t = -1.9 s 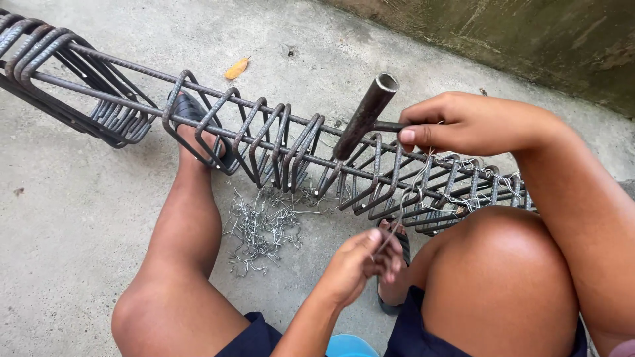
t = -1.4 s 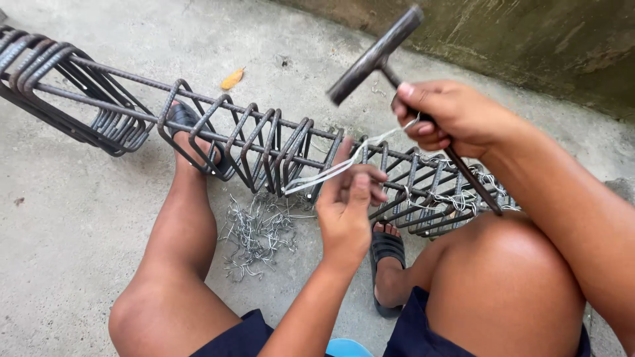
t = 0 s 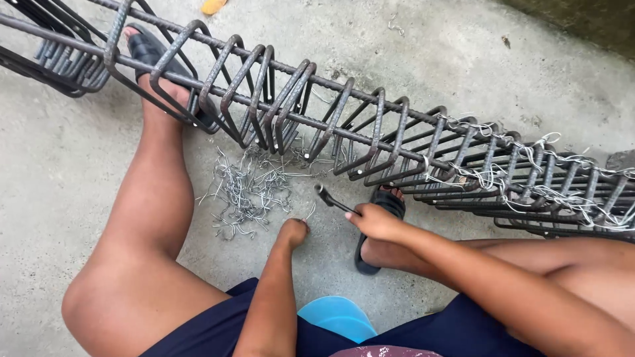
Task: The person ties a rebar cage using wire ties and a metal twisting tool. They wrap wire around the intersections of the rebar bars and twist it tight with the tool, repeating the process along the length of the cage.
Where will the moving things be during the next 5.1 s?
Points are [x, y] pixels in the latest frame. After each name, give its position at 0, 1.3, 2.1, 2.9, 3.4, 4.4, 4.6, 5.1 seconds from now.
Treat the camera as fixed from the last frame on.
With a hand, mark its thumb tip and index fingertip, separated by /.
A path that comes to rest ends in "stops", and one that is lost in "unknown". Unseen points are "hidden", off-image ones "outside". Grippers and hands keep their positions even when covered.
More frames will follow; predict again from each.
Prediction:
T-handled metal twisting tool: [342, 206] [339, 210] [345, 203] [342, 205] [333, 212] [327, 232] [341, 255] [341, 255]
folded silver wire tie: [310, 212] [312, 216] [315, 212] [315, 211] [313, 211] [310, 206] [323, 226] [405, 254]
left hand: [303, 220]/[306, 230] [307, 221]/[312, 227] [312, 216]/[315, 230] [312, 210]/[315, 227] [311, 212]/[313, 228] [310, 203]/[312, 218] [334, 217]/[332, 235] [394, 265]/[406, 279]
right hand: [349, 217]/[359, 225] [338, 221]/[341, 236] [344, 212]/[345, 227] [342, 213]/[347, 227] [335, 219]/[343, 231] [331, 194]/[328, 190] [345, 217]/[331, 198] [447, 225]/[457, 228]

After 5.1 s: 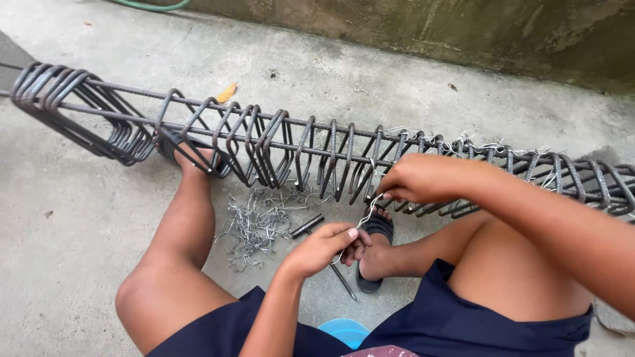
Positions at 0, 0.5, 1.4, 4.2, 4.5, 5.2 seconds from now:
folded silver wire tie: [361, 223] [354, 178] [320, 165] [365, 185] [366, 184] [361, 176]
rectangular rebar stirrup: [376, 151] [376, 160] [360, 139] [351, 146] [354, 146] [356, 140]
left hand: [354, 232]/[366, 244] [351, 188]/[360, 207] [317, 167]/[330, 183] [352, 172]/[351, 166] stops
right hand: [385, 195]/[396, 199] [387, 151]/[375, 146] [353, 148]/[342, 149] unknown

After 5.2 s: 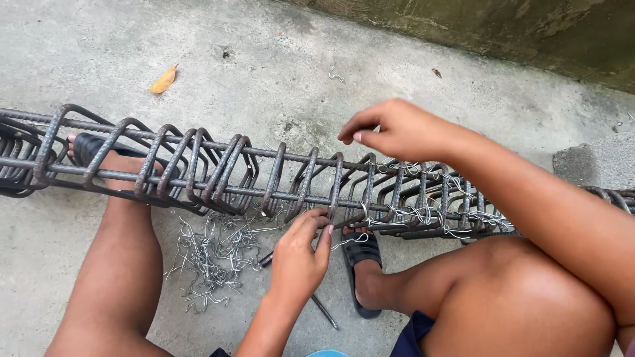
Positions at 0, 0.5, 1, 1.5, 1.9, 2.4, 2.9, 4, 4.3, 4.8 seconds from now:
folded silver wire tie: [345, 242] [358, 247] [361, 245] [354, 253] [328, 201] [330, 144] [316, 163] [325, 123] [325, 132] [321, 132]
rectangular rebar stirrup: [336, 185] [340, 189] [346, 190] [342, 187] [359, 182] stops
left hand: [328, 231]/[327, 224] [343, 233]/[342, 228] [344, 230]/[345, 226] [340, 233]/[339, 229] [308, 187]/[308, 184] [322, 158]/[318, 156] [313, 167]/[310, 163] [319, 130]/[319, 128] [321, 140]/[324, 139] [319, 137]/[321, 136]
right hand: [362, 138]/[342, 139] [348, 160]/[338, 160] [350, 159]/[342, 159] [350, 153]/[345, 148] [395, 112]/[383, 106] [408, 115]/[395, 107] [418, 119]/[402, 114] [407, 121]/[393, 118] [403, 119]/[389, 116] [393, 134]/[388, 134]

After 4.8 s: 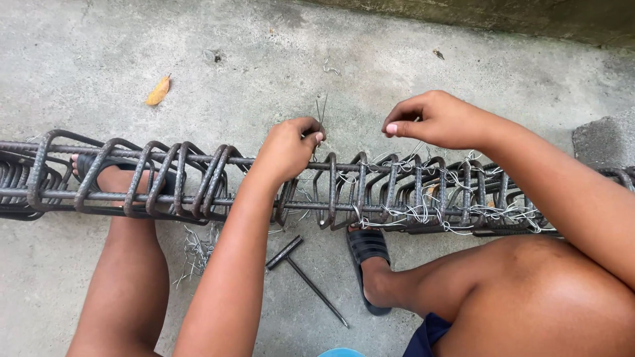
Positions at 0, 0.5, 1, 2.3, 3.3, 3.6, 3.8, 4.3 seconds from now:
folded silver wire tie: [319, 134] [329, 138] [332, 140] [333, 157] [330, 155] [337, 161] [336, 161] [330, 161]
rectangular rebar stirrup: [362, 183] [360, 188] [355, 187] [338, 190] [348, 186] [339, 187] [335, 183] [328, 180]
left hand: [318, 140]/[321, 137] [327, 142]/[329, 142] [331, 145]/[330, 144] [333, 163]/[330, 164] [345, 164]/[346, 164] [342, 179]/[325, 168] [338, 180]/[322, 184] [334, 174]/[319, 181]
right hand: [393, 133]/[389, 132] [352, 203]/[363, 175] [365, 183]/[371, 170] [347, 157]/[355, 153] [322, 157]/[336, 149] [323, 123]/[334, 127] [357, 122]/[360, 128] [385, 127]/[382, 130]

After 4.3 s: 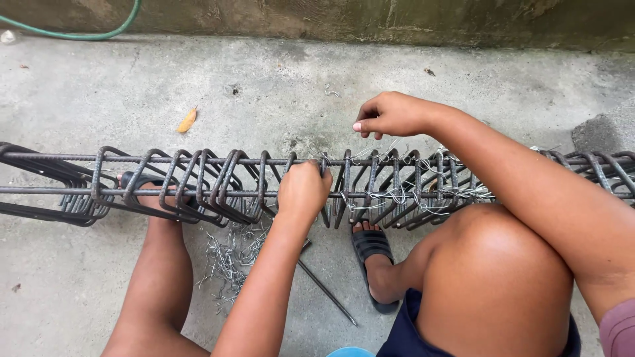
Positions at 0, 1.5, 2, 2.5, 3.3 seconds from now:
T-handled metal twisting tool: [316, 280] [319, 271] [348, 283] [462, 180] [405, 180]
left hand: [326, 172]/[315, 180] [301, 256]/[295, 254] [327, 295]/[325, 267] [289, 169]/[290, 155] [334, 165]/[333, 158]
right hand: [364, 127]/[364, 132] [395, 114]/[392, 117] [373, 274]/[345, 227] [511, 202]/[516, 180] [440, 195]/[441, 190]

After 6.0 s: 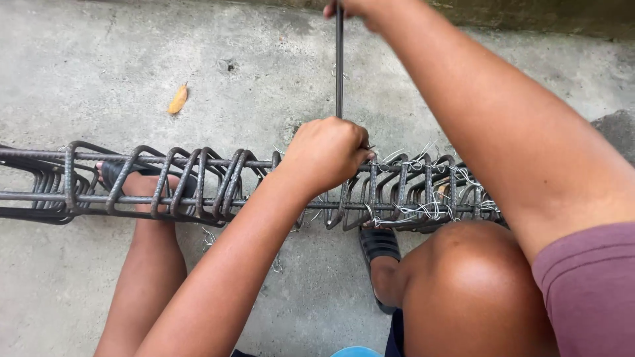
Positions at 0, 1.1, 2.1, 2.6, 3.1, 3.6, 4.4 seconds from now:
T-handled metal twisting tool: [339, 55] [272, 97] [303, 235] [375, 256] [426, 232] [431, 245] [418, 275]
rectangular rebar stirrup: [344, 196] hidden [363, 185] [358, 188] stops
left hand: [367, 155]/[359, 155] [375, 169]/[369, 164] [366, 215]/[356, 220] [358, 222]/[348, 222] [355, 222]/[346, 221] [356, 224]/[347, 223] [358, 224]/[349, 226]
right hand: outside/[320, 11] [207, 82]/[204, 70] [248, 319]/[210, 288] outside/[362, 352] [506, 309]/[483, 288] [492, 329]/[494, 304] outside/[441, 348]

